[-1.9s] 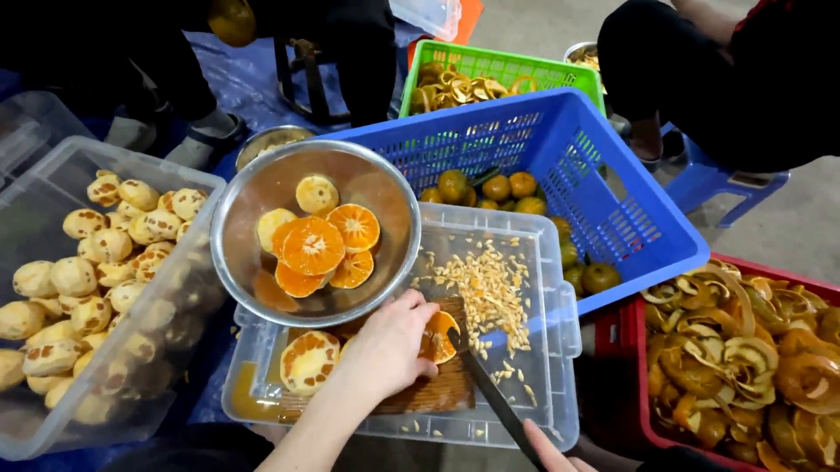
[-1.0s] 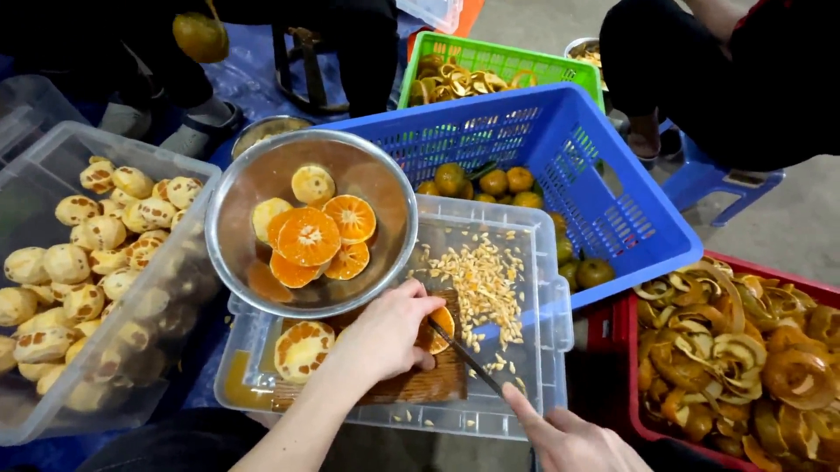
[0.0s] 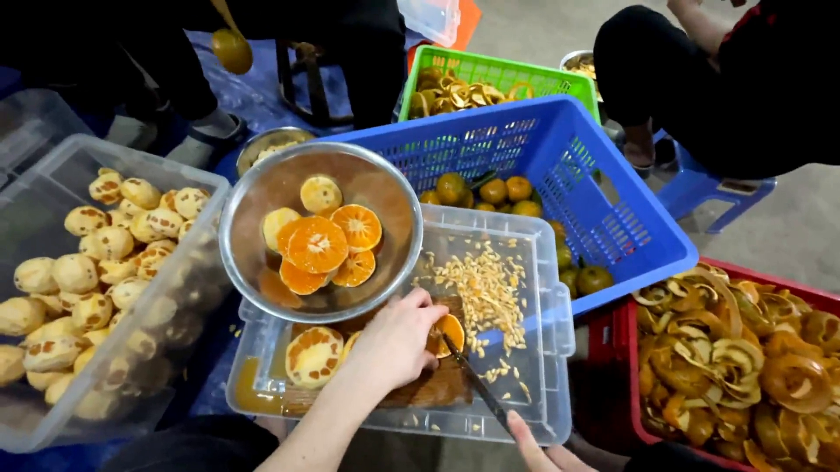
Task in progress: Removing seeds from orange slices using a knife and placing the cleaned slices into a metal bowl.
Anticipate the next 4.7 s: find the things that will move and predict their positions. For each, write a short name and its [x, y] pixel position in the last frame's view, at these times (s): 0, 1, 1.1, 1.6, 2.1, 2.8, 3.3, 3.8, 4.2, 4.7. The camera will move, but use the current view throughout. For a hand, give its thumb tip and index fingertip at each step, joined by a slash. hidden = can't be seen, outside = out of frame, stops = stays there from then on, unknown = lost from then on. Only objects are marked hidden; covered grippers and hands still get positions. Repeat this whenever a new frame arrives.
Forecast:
kitchen knife: hidden [502, 402] [499, 403] [474, 387] [524, 372] [561, 380] [535, 383] [526, 380] stops
orange slice: [446, 336] [441, 323] [440, 322] [425, 332] [440, 334] [440, 350] [454, 335] [462, 351] [458, 354] [451, 335]
left hand: [435, 366]/[445, 307] [422, 337]/[426, 313] [415, 331]/[420, 304] [410, 336]/[418, 318] [427, 333]/[435, 325] [418, 349]/[452, 323] [453, 322]/[458, 303] [452, 327]/[472, 333] [450, 330]/[466, 319] [443, 312]/[466, 310]

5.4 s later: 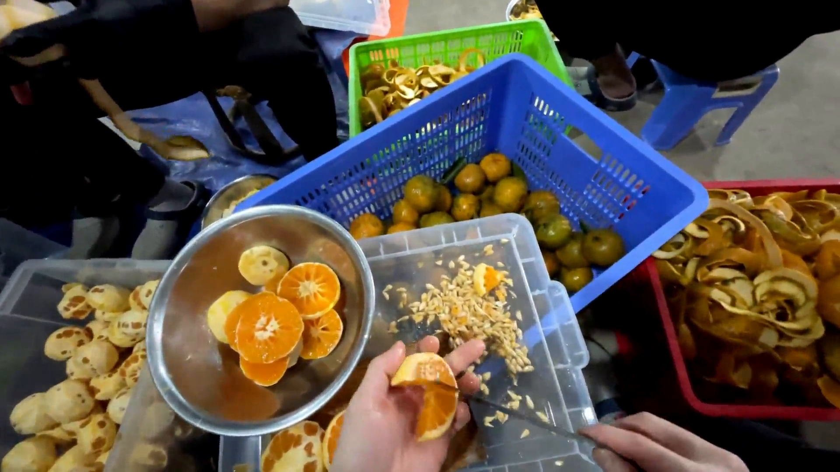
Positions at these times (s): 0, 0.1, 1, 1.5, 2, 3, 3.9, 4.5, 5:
kitchen knife: [545, 423] [549, 409] [537, 416] [541, 410] [537, 412] [530, 416] [516, 375] [513, 385] [521, 354]
orange slice: [430, 391] [427, 388] [421, 373] [423, 367] [434, 385] [423, 394] [418, 362] stops
left hand: [405, 346]/[433, 348] [401, 346]/[427, 349] [393, 346]/[426, 332] [420, 404]/[408, 343] [422, 406]/[425, 340] [412, 408]/[407, 369] [427, 378]/[416, 350] [427, 373]/[406, 342] [428, 374]/[406, 345]

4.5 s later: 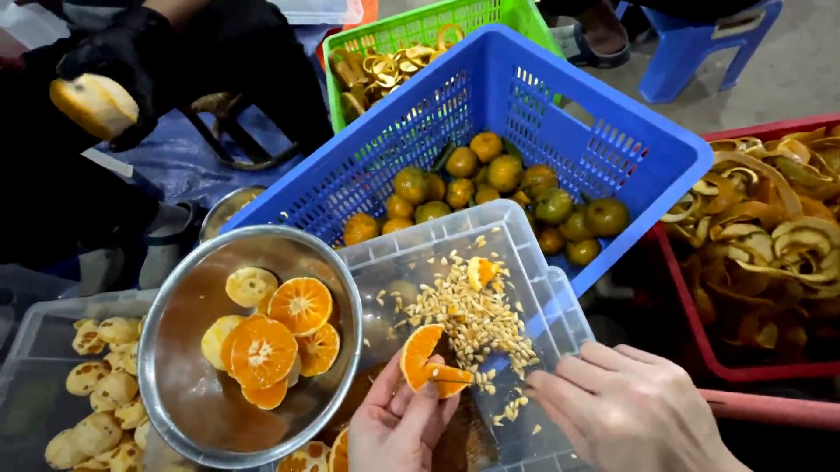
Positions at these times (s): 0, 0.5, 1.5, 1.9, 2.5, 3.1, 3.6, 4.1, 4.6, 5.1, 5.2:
kitchen knife: [517, 383] [522, 350] [523, 364] [534, 365] [545, 359] [534, 362] [538, 383] [538, 358] stops
orange slice: [428, 366] [426, 361] [406, 367] [421, 373] [426, 380] [418, 372] [416, 371] [426, 383] [387, 375] [305, 332] [267, 335]
left hand: [430, 376]/[408, 344] [433, 377]/[408, 347] [425, 380]/[395, 345] [429, 388]/[416, 353] [429, 390]/[410, 359] [418, 380]/[392, 342] [413, 382]/[391, 344] [421, 391]/[417, 357] [387, 387]/[407, 352] [309, 331]/[329, 319] [253, 330]/[265, 312]
right hand: [542, 371]/[553, 382] [535, 357]/[546, 368] [537, 370]/[553, 381] [541, 369]/[557, 365] [562, 368]/[575, 364] [550, 372]/[566, 366] [545, 383]/[560, 379] [559, 373]/[561, 363] [553, 373]/[558, 369] [544, 371]/[547, 366] [545, 371]/[551, 368]

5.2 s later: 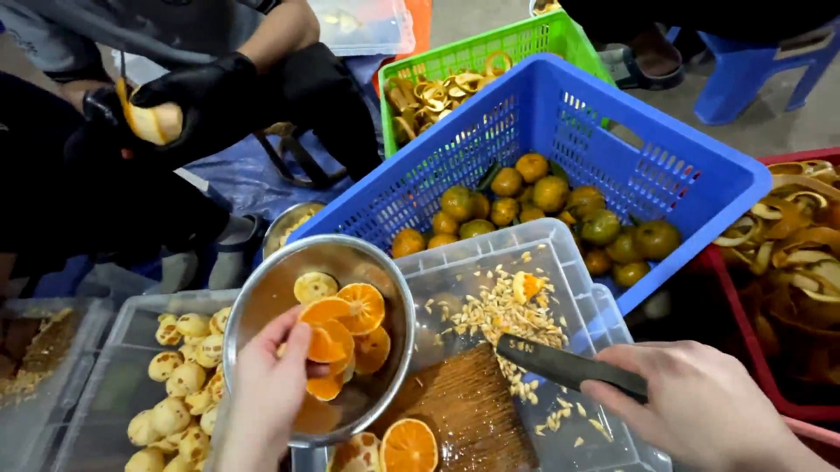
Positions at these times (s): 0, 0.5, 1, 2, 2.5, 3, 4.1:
kitchen knife: [575, 370] [579, 353] [557, 371] [580, 404] [569, 400] [559, 398] [588, 402]
orange slice: [327, 332] [308, 320] stops
orange slice: [408, 447] [408, 447] [461, 467] [463, 419] [446, 435] [444, 438] [445, 445]
left hand: [320, 323]/[329, 309] [421, 470]/[430, 405] [436, 465]/[440, 429] [480, 443]/[455, 375] [498, 446]/[470, 367] [504, 442]/[472, 366] [515, 453]/[454, 374]
right hand: [587, 383]/[594, 381] [593, 375]/[586, 348] [581, 389]/[566, 353] [605, 429]/[587, 387] [618, 420]/[577, 381] [612, 428]/[565, 379] [638, 433]/[607, 384]

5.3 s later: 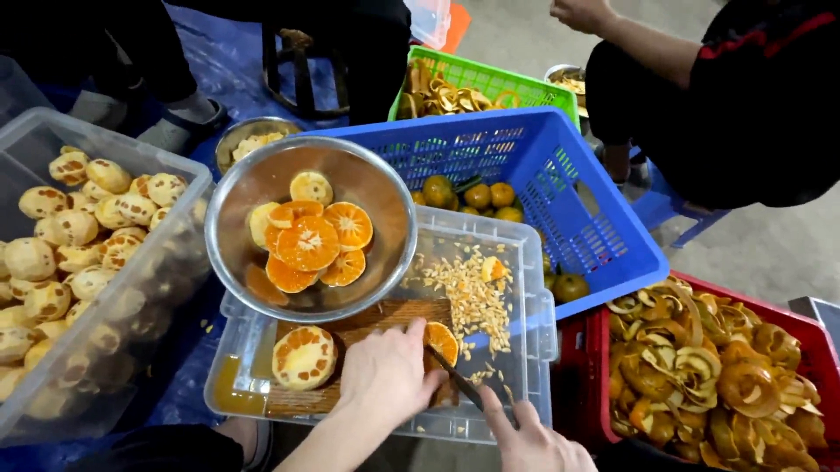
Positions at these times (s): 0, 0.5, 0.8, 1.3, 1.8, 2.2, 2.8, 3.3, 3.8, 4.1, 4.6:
kitchen knife: [472, 392] [470, 393] [469, 389] [473, 386] [489, 372] [481, 381] [511, 363] [510, 332] [489, 343] [485, 351] [491, 328]
orange slice: [440, 345] [431, 344] [439, 342] [435, 338] [426, 341] [418, 334] [435, 329] [415, 330] [410, 326] [352, 228] [314, 202]
small orange wedge: hidden hidden hidden hidden [452, 315] [490, 293] stops
left hand: [444, 371]/[415, 330] [443, 381]/[415, 308] [440, 372]/[413, 329] [439, 366]/[405, 341] [436, 359]/[404, 338] [432, 363]/[396, 312] [426, 335]/[434, 313] [399, 332]/[431, 321] [401, 344]/[429, 342] [327, 237]/[328, 213] [300, 257]/[298, 246]
right hand: [486, 452]/[486, 383] [487, 442]/[489, 386] [490, 430]/[489, 385] [480, 445]/[486, 378] [506, 417]/[503, 372] [509, 411]/[498, 371] [534, 387]/[524, 362] [533, 340]/[508, 324] [514, 362]/[491, 340] [507, 389]/[487, 349] [511, 361]/[495, 351]

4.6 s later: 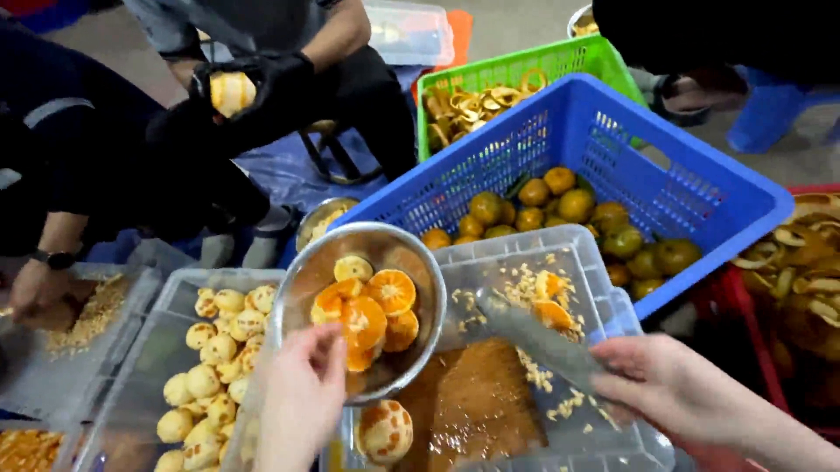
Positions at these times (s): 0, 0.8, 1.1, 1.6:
kitchen knife: [556, 351] [531, 345] [539, 379] [536, 345]
peeled whole orange: [385, 431] [442, 419] [487, 384] [476, 385]
left hand: [343, 344]/[343, 332] [470, 441]/[430, 393] [503, 413]/[482, 363] [496, 405]/[465, 359]
right hand: [589, 384]/[570, 375] [562, 383]/[545, 348] [583, 441]/[566, 391] [577, 413]/[568, 369]

